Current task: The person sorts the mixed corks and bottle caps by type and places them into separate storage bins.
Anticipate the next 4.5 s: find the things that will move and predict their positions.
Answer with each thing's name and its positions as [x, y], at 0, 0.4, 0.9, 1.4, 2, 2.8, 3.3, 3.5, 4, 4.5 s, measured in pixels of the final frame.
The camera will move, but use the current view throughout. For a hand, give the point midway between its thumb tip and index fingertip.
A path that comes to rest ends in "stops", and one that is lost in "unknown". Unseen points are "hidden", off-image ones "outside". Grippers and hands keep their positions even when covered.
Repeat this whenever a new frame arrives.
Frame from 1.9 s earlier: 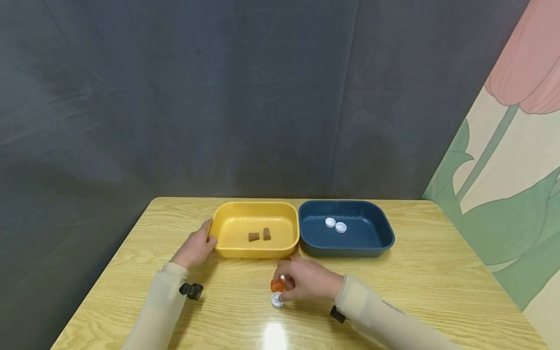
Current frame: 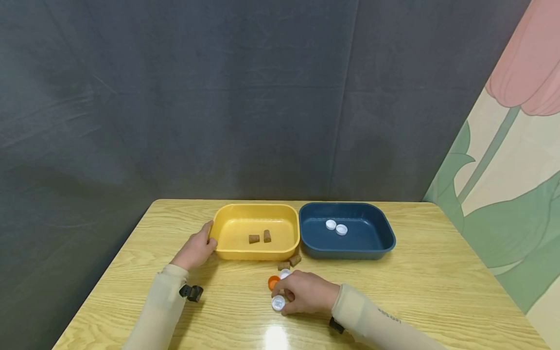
white bottle cap: [278, 303] [278, 302] [285, 288] [303, 259] [327, 228] [337, 222] [335, 225] stops
right hand: [284, 308] [285, 307] [293, 294] [310, 265] [333, 234] [343, 224] [343, 228] [342, 228] [341, 226] [326, 235]

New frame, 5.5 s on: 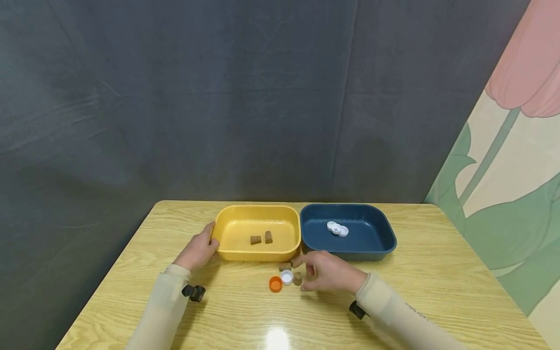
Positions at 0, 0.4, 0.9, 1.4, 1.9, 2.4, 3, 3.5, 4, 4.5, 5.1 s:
brown cork: [297, 278] [297, 278] [298, 278] [299, 278] [299, 278] [299, 274] [295, 256] [285, 240] [277, 235] [275, 235] hidden
right hand: [303, 279] [303, 283] [302, 285] [302, 285] [303, 285] [303, 281] [300, 263] [290, 247] [284, 241] stops

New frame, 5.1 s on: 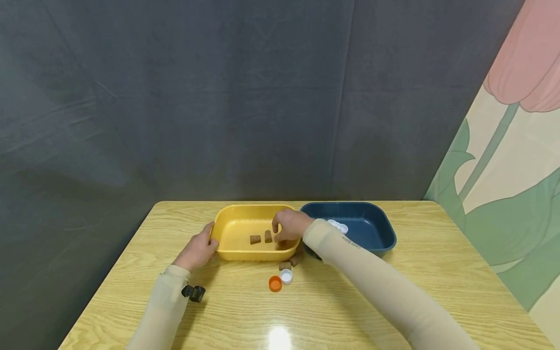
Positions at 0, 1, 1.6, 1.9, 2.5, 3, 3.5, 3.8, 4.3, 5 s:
white bottle cap: [286, 276] [286, 276] [286, 276] [286, 276] [287, 276] [288, 278] [290, 279] [290, 279] [295, 275] [305, 261]
right hand: [282, 238] [284, 256] [291, 276] [291, 277] [291, 279] [293, 281] [294, 280] [296, 283] [300, 280] [311, 267]

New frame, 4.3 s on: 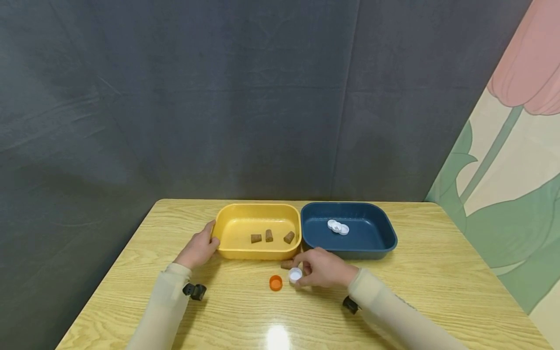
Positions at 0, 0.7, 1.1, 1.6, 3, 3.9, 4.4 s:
white bottle cap: [296, 275] [307, 261] [318, 239] [330, 225] [330, 233] [327, 237] [327, 237]
right hand: [300, 279] [312, 266] [324, 246] [335, 229] [339, 227] [339, 224] [322, 237]

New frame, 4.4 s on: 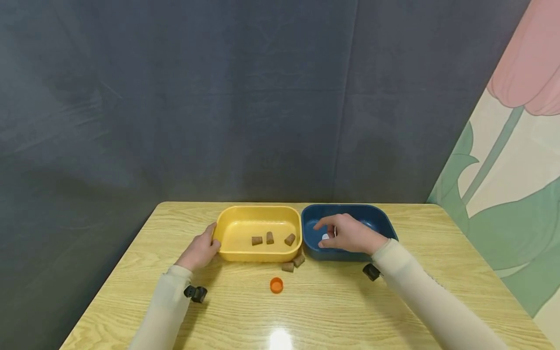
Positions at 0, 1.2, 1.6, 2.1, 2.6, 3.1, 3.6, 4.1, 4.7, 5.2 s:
orange bottle cap: [277, 285] [277, 285] [277, 285] [277, 285] [277, 288] [277, 288] [280, 287] [293, 268] [312, 238] [323, 227]
right hand: [323, 238] [291, 289] [288, 290] [285, 289] [283, 292] [283, 292] [285, 291] [297, 273] [316, 242] [327, 230]

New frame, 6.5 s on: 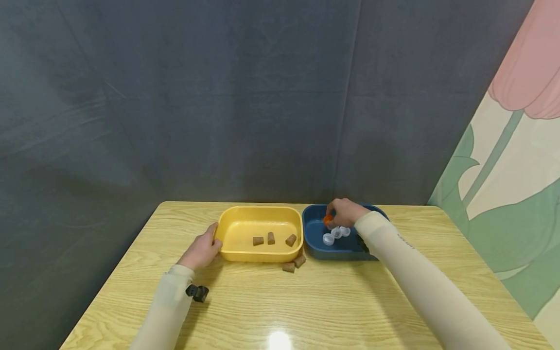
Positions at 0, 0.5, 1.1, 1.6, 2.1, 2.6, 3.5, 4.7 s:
brown cork: [300, 261] [300, 261] [300, 261] [300, 261] [300, 261] [300, 261] [303, 270] [304, 277]
right hand: [333, 223] [332, 225] [325, 226] [315, 241] [310, 263] [305, 272] [310, 274] [310, 280]

